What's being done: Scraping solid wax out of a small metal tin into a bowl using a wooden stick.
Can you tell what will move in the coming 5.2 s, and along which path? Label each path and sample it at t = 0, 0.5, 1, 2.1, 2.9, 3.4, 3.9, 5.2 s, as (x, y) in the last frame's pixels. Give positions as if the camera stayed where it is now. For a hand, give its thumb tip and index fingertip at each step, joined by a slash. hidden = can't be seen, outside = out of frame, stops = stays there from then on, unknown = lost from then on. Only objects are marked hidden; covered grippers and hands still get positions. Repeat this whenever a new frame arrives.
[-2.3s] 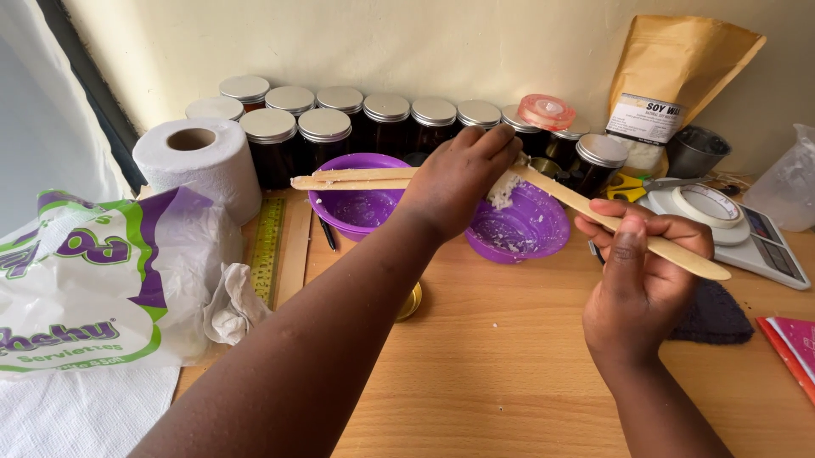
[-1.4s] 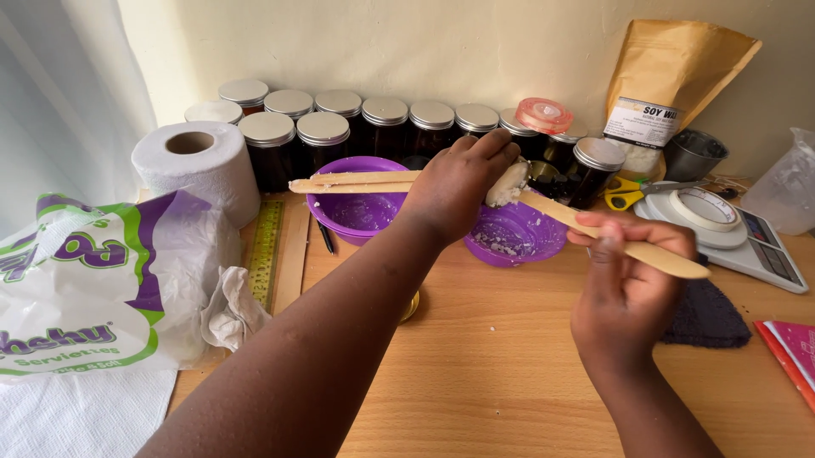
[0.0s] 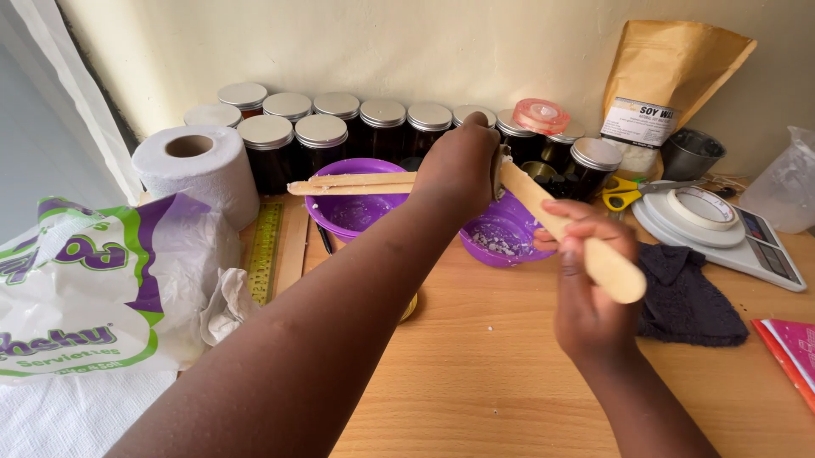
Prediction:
small gold metal tin of white wax: (497, 172) (503, 150) hidden (468, 320) (485, 339) (475, 327) stops
wide flat wooden stick: (567, 229) (544, 250) (569, 246) (622, 231) (602, 250) (598, 249) (591, 254) (567, 271)
left hand: (488, 169)/(493, 161) (467, 170)/(490, 126) (473, 193)/(510, 175) (476, 358)/(454, 325) (483, 375)/(482, 300) (486, 368)/(469, 293) (485, 378)/(484, 307) (464, 363)/(471, 286)
right hand: (576, 239)/(573, 234) (546, 248)/(537, 243) (568, 245)/(574, 239) (678, 208)/(643, 221) (642, 212)/(644, 201) (629, 214)/(631, 203) (631, 219)/(627, 209) (606, 250)/(605, 242)

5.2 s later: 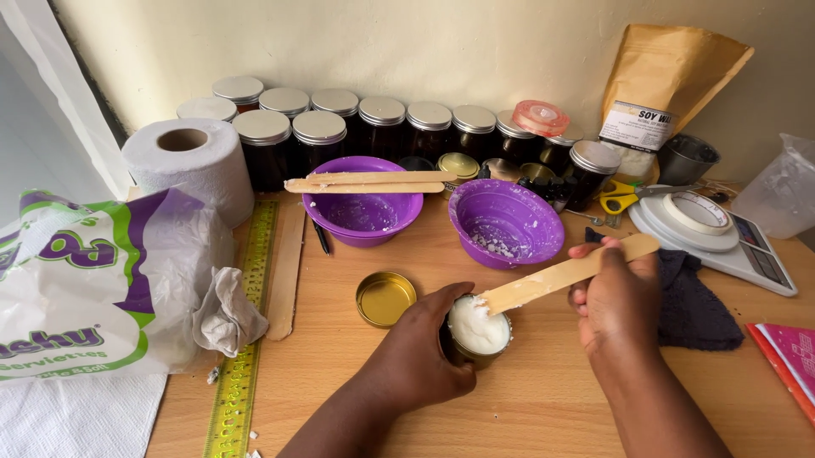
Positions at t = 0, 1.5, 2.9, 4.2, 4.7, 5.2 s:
wide flat wooden stick: (569, 272) (590, 263) (610, 255) (597, 258) (621, 250) (607, 261)
left hand: (467, 365)/(473, 287) (494, 380)/(482, 308) (496, 381)/(478, 307) (485, 367)/(482, 296) (494, 373)/(476, 301) (496, 375)/(478, 306)
right hand: (609, 252)/(607, 244) (638, 230)/(632, 225) (654, 223)/(650, 218) (642, 223)/(637, 217) (660, 218)/(655, 212) (650, 221)/(646, 225)

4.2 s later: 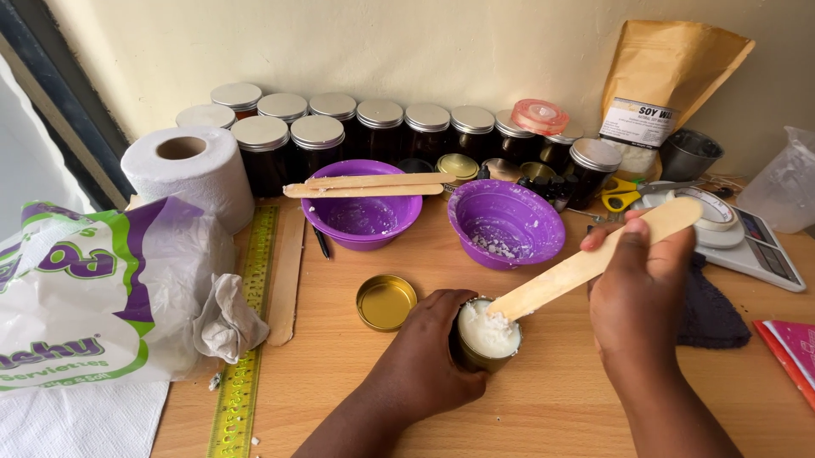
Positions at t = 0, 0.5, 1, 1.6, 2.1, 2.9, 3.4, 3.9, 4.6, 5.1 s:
wide flat wooden stick: (595, 260) (617, 252) (605, 262) (577, 278) (609, 258) (587, 269) (559, 286) (618, 258) (582, 275) (592, 272)
left hand: (484, 372)/(480, 300) (493, 377)/(474, 305) (495, 379)/(476, 310) (495, 383)/(476, 309) (494, 381)/(478, 310) (497, 385)/(480, 311) (497, 386)/(476, 306) (493, 373)/(484, 305) (499, 383)/(485, 309) (501, 385)/(485, 307)
right hand: (639, 224)/(634, 218) (656, 219)/(651, 213) (648, 222)/(644, 225) (614, 245)/(608, 238) (652, 228)/(649, 219) (628, 234)/(623, 234) (589, 256)/(581, 253) (659, 223)/(655, 211) (622, 242)/(615, 240) (630, 236)/(623, 230)

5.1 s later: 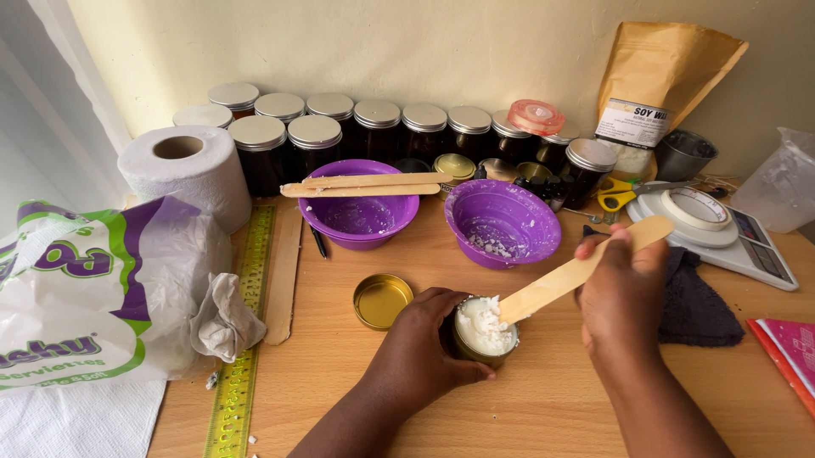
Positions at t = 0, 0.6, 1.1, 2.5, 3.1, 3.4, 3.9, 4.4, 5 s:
wide flat wooden stick: (586, 270) (601, 258) (573, 277) (560, 285) (616, 255) (581, 271) (583, 265) (593, 266) (614, 253)
left hand: (496, 382)/(480, 305) (497, 381)/(479, 308) (495, 383)/(481, 307) (494, 381)/(484, 310) (492, 373)/(473, 286) (489, 371)/(479, 290) (490, 377)/(471, 285) stops
right hand: (623, 234)/(617, 228) (634, 225)/(630, 220) (608, 249)/(601, 243) (586, 261)/(585, 252) (645, 226)/(646, 222) (592, 261)/(589, 245) (606, 247)/(605, 234) (611, 255)/(611, 239) (651, 220)/(647, 214)

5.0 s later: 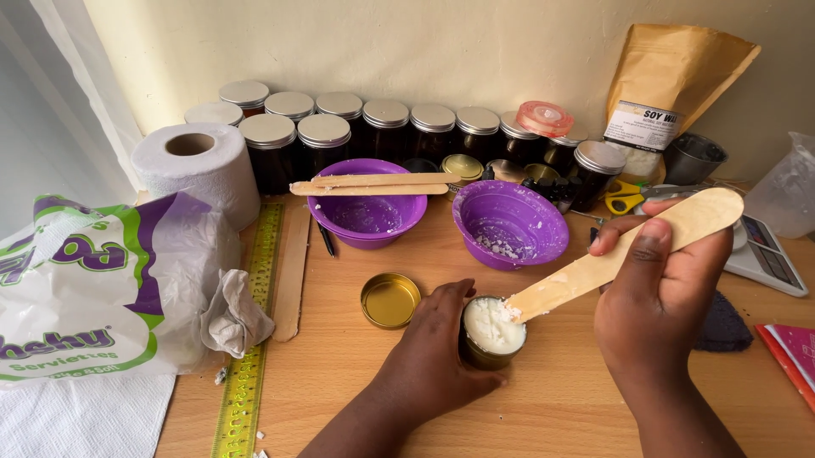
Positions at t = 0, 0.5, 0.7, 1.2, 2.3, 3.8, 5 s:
wide flat wooden stick: (624, 256) (626, 257) (624, 257) (613, 262) (613, 267) (607, 271) (604, 272)
left hand: (505, 381)/(473, 286) (492, 370)/(484, 303) (495, 372)/(486, 303) (496, 376)/(490, 303) (500, 378)/(483, 304) (504, 381)/(486, 305) (503, 379)/(488, 309)
right hand: (662, 224)/(658, 218) (662, 226)/(663, 220) (661, 231)/(664, 217) (658, 236)/(658, 228) (660, 240)/(661, 234) (657, 249)/(658, 241) (654, 249)/(654, 242)

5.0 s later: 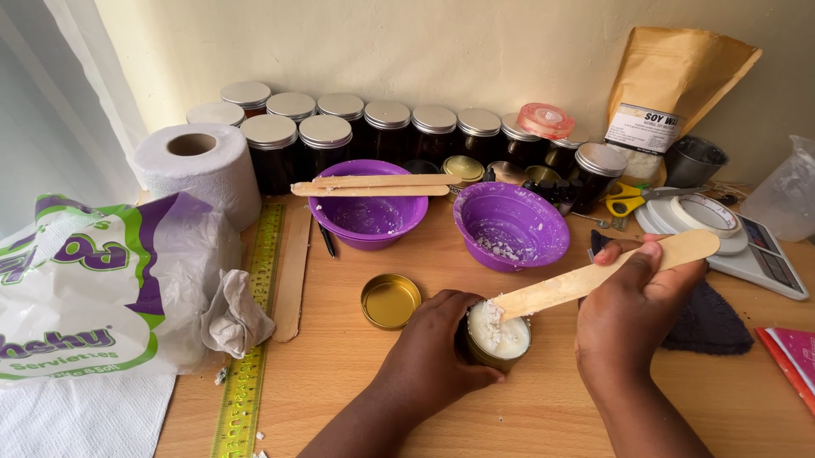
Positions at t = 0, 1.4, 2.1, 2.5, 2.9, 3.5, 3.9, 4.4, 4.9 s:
wide flat wooden stick: (605, 275) (612, 272) (590, 281) (578, 277) (628, 259) (607, 259) (583, 272) (607, 268) (629, 262)
left hand: (503, 382)/(488, 311) (507, 384)/(479, 309) (506, 393)/(489, 316) (496, 376)/(482, 297) (492, 375)/(490, 310) (494, 377)/(493, 311) (493, 379)/(493, 310) (508, 393)/(476, 291) (501, 382)/(485, 306)
right hand: (655, 252)/(656, 245) (661, 243)/(658, 238) (638, 253)/(631, 249) (623, 245)/(615, 240) (667, 228)/(661, 221) (648, 231)/(643, 224) (623, 236)/(613, 232) (656, 235)/(646, 230) (666, 237)/(668, 228)

